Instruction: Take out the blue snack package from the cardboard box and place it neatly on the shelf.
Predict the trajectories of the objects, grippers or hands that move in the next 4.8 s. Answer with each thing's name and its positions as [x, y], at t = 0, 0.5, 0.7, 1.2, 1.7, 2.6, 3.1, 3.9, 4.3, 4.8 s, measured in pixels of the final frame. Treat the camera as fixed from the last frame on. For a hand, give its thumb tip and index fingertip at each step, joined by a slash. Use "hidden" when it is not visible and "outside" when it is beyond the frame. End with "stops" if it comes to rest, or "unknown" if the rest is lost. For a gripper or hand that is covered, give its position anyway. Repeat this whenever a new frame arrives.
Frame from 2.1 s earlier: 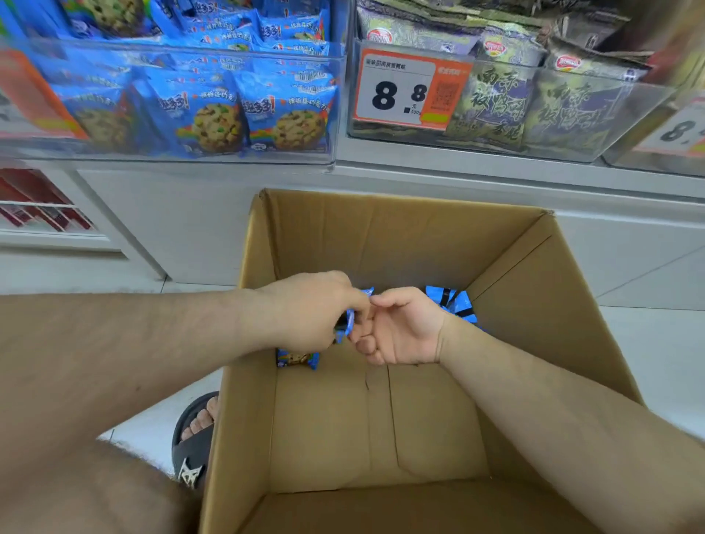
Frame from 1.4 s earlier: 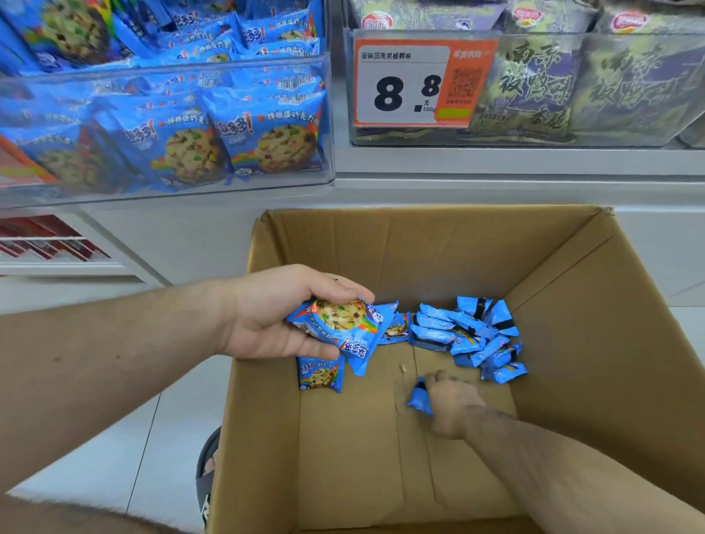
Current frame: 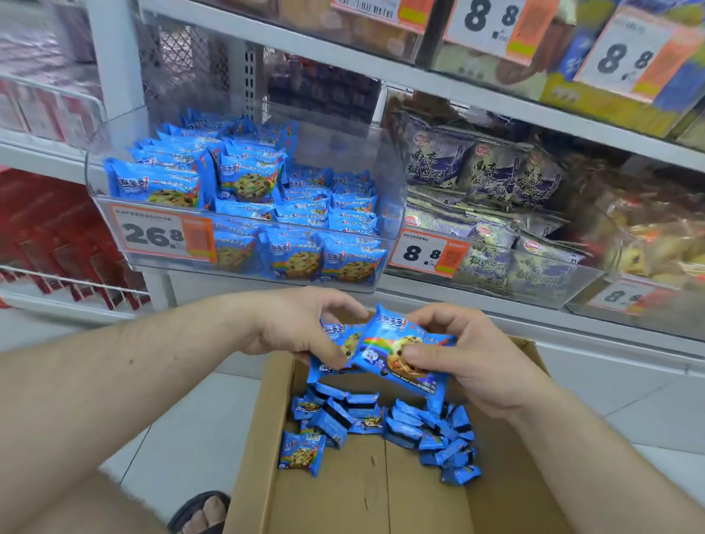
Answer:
blue cookie packet: [336, 347] [328, 323] hidden hidden hidden hidden hidden hidden hidden hidden
blue cookie packet: [404, 352] [366, 336] [359, 315] [320, 235] [246, 187] stops
blue cookie packet: [333, 421] [333, 421] [333, 421] [333, 421] [333, 421] [333, 421] [333, 421] [358, 415] [377, 396] [348, 356]
left hand: [344, 372]/[372, 326] [333, 374]/[376, 324] [353, 343]/[368, 296] [321, 269]/[310, 191] [243, 226]/[242, 209] [271, 238]/[281, 230] [343, 360]/[358, 359] [341, 361]/[350, 354] [385, 402]/[383, 387] [343, 364]/[353, 350]
right hand: [394, 364]/[400, 335] [359, 339]/[361, 313] [350, 320]/[366, 254] [304, 262]/[317, 211] [242, 203]/[248, 169] [274, 197]/[295, 151] [373, 366]/[367, 368] [371, 432]/[371, 408] [376, 389]/[388, 375] [363, 400]/[378, 404]

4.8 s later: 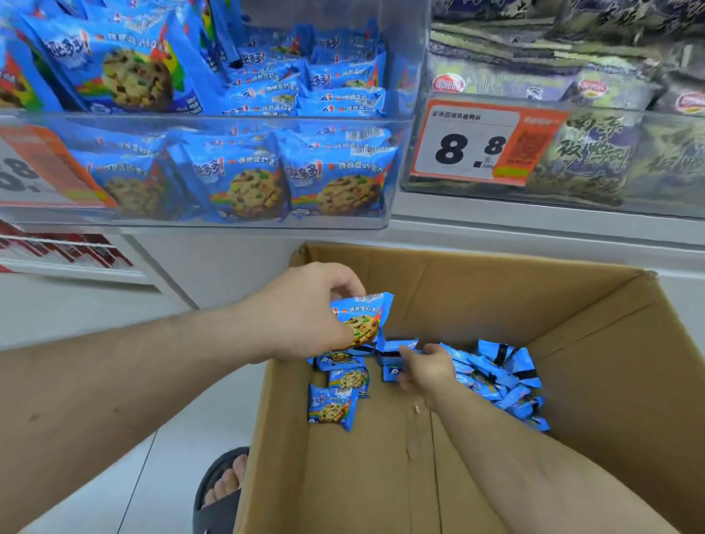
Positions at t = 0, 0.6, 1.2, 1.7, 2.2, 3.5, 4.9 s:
blue cookie packet: [359, 322] [340, 323] [337, 360] [329, 317] hidden hidden hidden
blue cookie packet: [398, 350] [437, 359] [444, 318] [408, 298] [322, 262] [124, 70] [65, 98]
left hand: [354, 333]/[366, 311] [340, 339]/[358, 302] [358, 351]/[385, 299] [372, 432]/[419, 273] [305, 322]/[327, 183] outside [110, 141]/[106, 101]
right hand: [400, 348]/[419, 348] [464, 390]/[461, 365] [480, 384]/[511, 349] [459, 340]/[460, 314] [399, 267]/[404, 181] [84, 58]/outside [126, 100]/[197, 99]

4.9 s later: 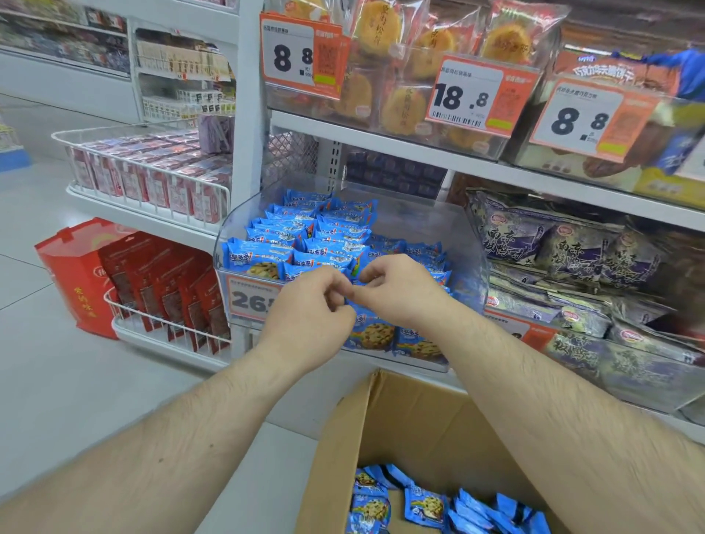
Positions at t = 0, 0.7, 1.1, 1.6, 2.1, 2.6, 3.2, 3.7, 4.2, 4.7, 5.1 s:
blue cookie packet: [368, 514] [368, 514] outside [438, 489] [416, 427] [422, 432] [452, 424] hidden hidden hidden hidden
blue cookie packet: [373, 510] [373, 510] [373, 510] [370, 510] [368, 511] outside [457, 436] [438, 371] [408, 288] [397, 217] [385, 219]
left hand: [339, 309]/[353, 298] [406, 456]/[417, 459] [412, 453]/[421, 451] [413, 521]/[439, 474] [390, 433]/[400, 411] [396, 440]/[410, 422] [428, 471]/[439, 427] [437, 397]/[440, 349] [430, 312]/[421, 261] [363, 270]/[347, 252] [344, 275]/[343, 265]
right hand: [342, 289]/[362, 287] [383, 529]/[382, 527] outside [407, 518]/[412, 502] [388, 532]/[376, 495] outside/[387, 530] [450, 464]/[461, 420] [439, 406]/[459, 323] [400, 317]/[387, 267] [415, 231]/[416, 220] [391, 237]/[402, 212]

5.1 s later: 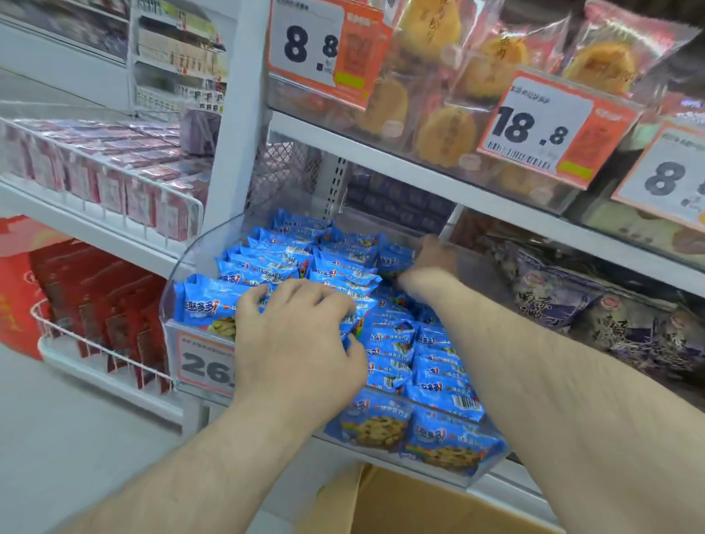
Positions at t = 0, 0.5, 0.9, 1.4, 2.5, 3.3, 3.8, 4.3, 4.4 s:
left hand: [348, 342]/[347, 325] [349, 344]/[347, 324] [354, 347]/[348, 327] [354, 350]/[345, 317] outside outside outside outside outside
right hand: [400, 281]/[415, 253] [411, 268]/[407, 255] [410, 282]/[415, 241] [366, 279]/[362, 302] outside outside outside outside outside

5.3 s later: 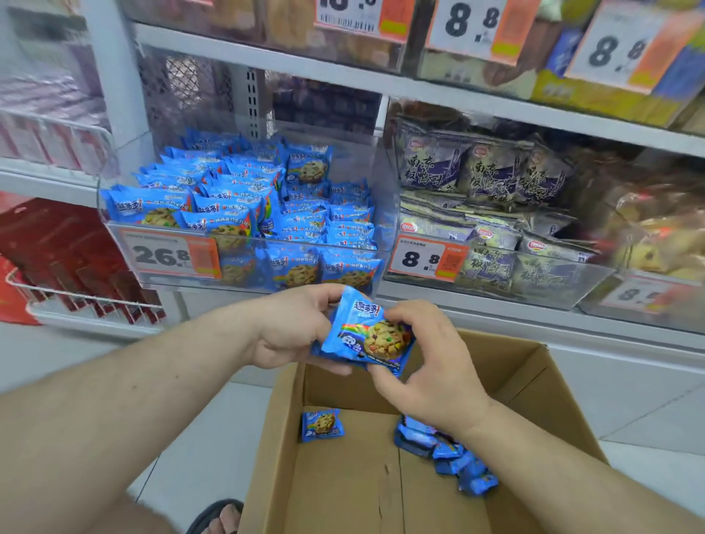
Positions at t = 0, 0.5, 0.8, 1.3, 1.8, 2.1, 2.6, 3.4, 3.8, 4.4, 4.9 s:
blue cookie packet: [371, 334] [341, 281] [318, 250] [319, 153] [308, 167] [308, 168] [306, 173] [310, 181] stops
blue cookie packet: [322, 424] [322, 424] [322, 424] [322, 424] [322, 424] [322, 424] [322, 424] [322, 424] [322, 424] [317, 433] [365, 402]
left hand: [345, 356]/[375, 318] [346, 304]/[339, 262] [317, 285]/[321, 222] [258, 210]/[242, 174] [260, 224]/[251, 202] [259, 220]/[252, 196] [261, 221]/[252, 200] [307, 236]/[310, 221] [332, 353]/[345, 349] [344, 362]/[353, 358] [372, 391]/[370, 357]
right hand: [376, 360]/[385, 312] [348, 307]/[369, 226] [313, 283]/[318, 206] [329, 173]/[331, 136] [304, 189]/[330, 171] [317, 183]/[327, 166] [318, 189]/[326, 151] [331, 199]/[326, 202] [361, 395]/[360, 395] [333, 436]/[329, 416] [347, 422]/[364, 399]

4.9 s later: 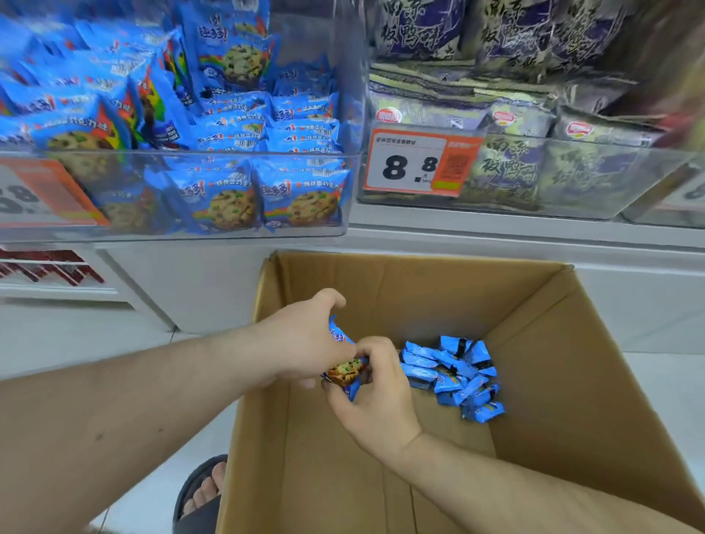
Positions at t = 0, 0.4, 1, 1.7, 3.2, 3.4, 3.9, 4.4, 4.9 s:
blue cookie packet: [346, 363] [351, 348] [335, 344] [324, 311] hidden hidden hidden hidden hidden
blue cookie packet: [444, 358] [446, 358] [444, 334] [401, 270] outside [222, 27] [214, 58] [200, 60] [176, 36]
left hand: [355, 349]/[351, 304] [342, 345]/[361, 320] [324, 339]/[340, 315] [357, 316]/[374, 265] [97, 64]/outside [168, 132]/[177, 138] [202, 140]/[196, 156] [204, 144]/[195, 162] [185, 173]/[180, 172]
right hand: [330, 382]/[347, 357] [444, 363]/[455, 353] [448, 371]/[450, 356] [384, 304]/[412, 294] [222, 52]/outside [243, 71]/outside [211, 78]/[237, 16] [203, 89]/[231, 45] [201, 128]/[187, 118]

